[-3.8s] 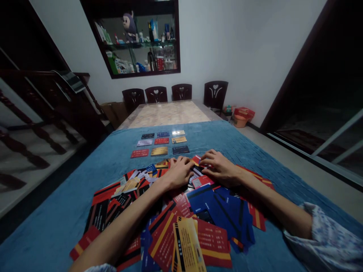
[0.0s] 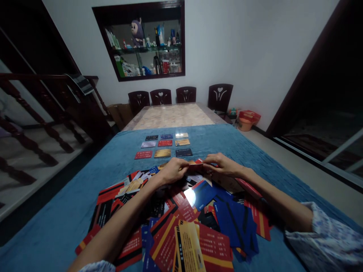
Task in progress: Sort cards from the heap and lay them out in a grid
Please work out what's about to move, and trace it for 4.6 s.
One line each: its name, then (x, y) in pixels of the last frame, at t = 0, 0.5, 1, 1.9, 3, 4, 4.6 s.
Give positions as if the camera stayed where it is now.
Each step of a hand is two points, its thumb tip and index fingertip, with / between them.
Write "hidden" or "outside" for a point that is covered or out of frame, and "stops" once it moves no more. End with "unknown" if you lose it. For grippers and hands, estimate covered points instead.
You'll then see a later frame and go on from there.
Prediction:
red card with gold lettering: (196, 165) (195, 166) (195, 165) (196, 163) (198, 134) stops
left hand: (186, 168)/(189, 174) (183, 169)/(194, 164) (185, 169)/(192, 160) (187, 172)/(189, 159) (192, 140)/(192, 136) (190, 138)/(191, 137) (193, 136)/(194, 134)
right hand: (203, 166)/(200, 169) (204, 166)/(195, 161) (203, 164)/(195, 160) (203, 169)/(197, 158) (203, 139)/(202, 136) unknown

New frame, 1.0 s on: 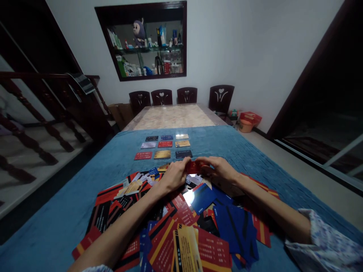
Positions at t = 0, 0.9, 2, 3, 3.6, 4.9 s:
red card with gold lettering: (195, 167) (196, 165) (198, 136) stops
left hand: (184, 171)/(191, 162) (187, 174)/(189, 161) (193, 142)/(193, 137) (190, 139)/(191, 138) (193, 138)/(194, 135) (230, 186)/(238, 184)
right hand: (203, 167)/(195, 162) (203, 171)/(197, 160) (204, 141)/(203, 137) unknown

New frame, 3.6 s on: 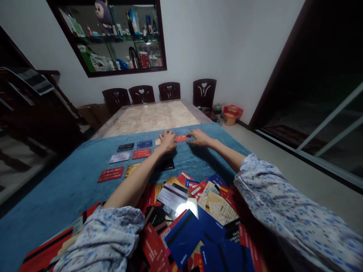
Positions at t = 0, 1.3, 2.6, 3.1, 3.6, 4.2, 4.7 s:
red card with white text: hidden hidden (221, 180) (216, 174) (217, 168) (218, 171) (211, 171)
left hand: (175, 143)/(177, 140) (221, 210)/(229, 204) (212, 182)/(214, 186) (205, 175)/(212, 176) (202, 173)/(209, 173) (205, 173)/(211, 167) (199, 172)/(204, 171)
right hand: (189, 143)/(187, 138) (223, 175)/(217, 176) (228, 181)/(224, 183) (225, 176)/(220, 177) (226, 170)/(223, 169) (222, 167)/(216, 167) (218, 170)/(212, 166)

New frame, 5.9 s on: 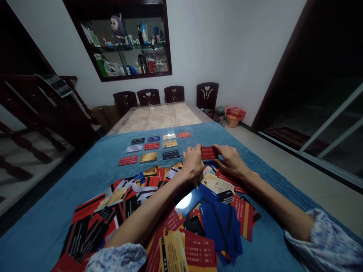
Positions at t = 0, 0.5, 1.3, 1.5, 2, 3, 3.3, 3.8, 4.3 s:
red card with white text: (209, 153) (200, 154) (171, 150) (164, 149) (153, 145) stops
left hand: (199, 160)/(202, 151) (192, 160)/(194, 151) (165, 158)/(168, 151) (159, 157)/(162, 149) (148, 152)/(151, 146) (146, 153)/(149, 150) (145, 153)/(149, 149) stops
right hand: (215, 158)/(211, 147) (206, 159)/(204, 149) (182, 157)/(181, 152) (175, 154)/(175, 150) (162, 149)/(162, 147) (160, 150)/(159, 147) (158, 152)/(159, 148) (160, 147)/(159, 143) (174, 148)/(171, 149)

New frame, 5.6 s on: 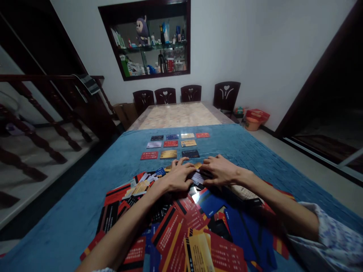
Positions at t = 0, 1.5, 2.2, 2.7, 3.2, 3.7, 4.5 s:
pale lavender card with black stripe: (197, 178) (198, 169) (199, 165) (197, 161) (199, 160) (195, 165) (193, 164)
left hand: (191, 182)/(198, 176) (188, 172)/(196, 173) (187, 169)/(192, 171) (187, 168)/(192, 171) (183, 166)/(191, 164) (190, 166)/(193, 165) (182, 168)/(190, 161)
right hand: (204, 183)/(203, 174) (205, 170)/(204, 174) (207, 171)/(206, 171) (205, 161)/(205, 162) (202, 156)/(200, 155) (197, 163)/(196, 164) (201, 166)/(195, 158)

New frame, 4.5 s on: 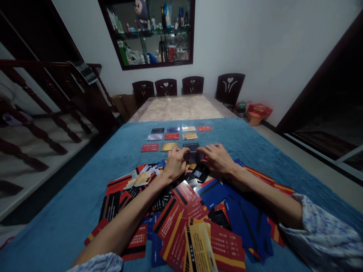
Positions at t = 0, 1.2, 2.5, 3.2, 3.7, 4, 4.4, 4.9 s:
pale lavender card with black stripe: (194, 156) (194, 155) (164, 139) (155, 136) stops
left hand: (183, 161)/(191, 154) (185, 163)/(189, 151) (156, 146)/(159, 140) (148, 142)/(152, 138) stops
right hand: (202, 159)/(196, 151) (200, 162)/(198, 150) (170, 146)/(171, 140) (160, 142)/(161, 138) stops

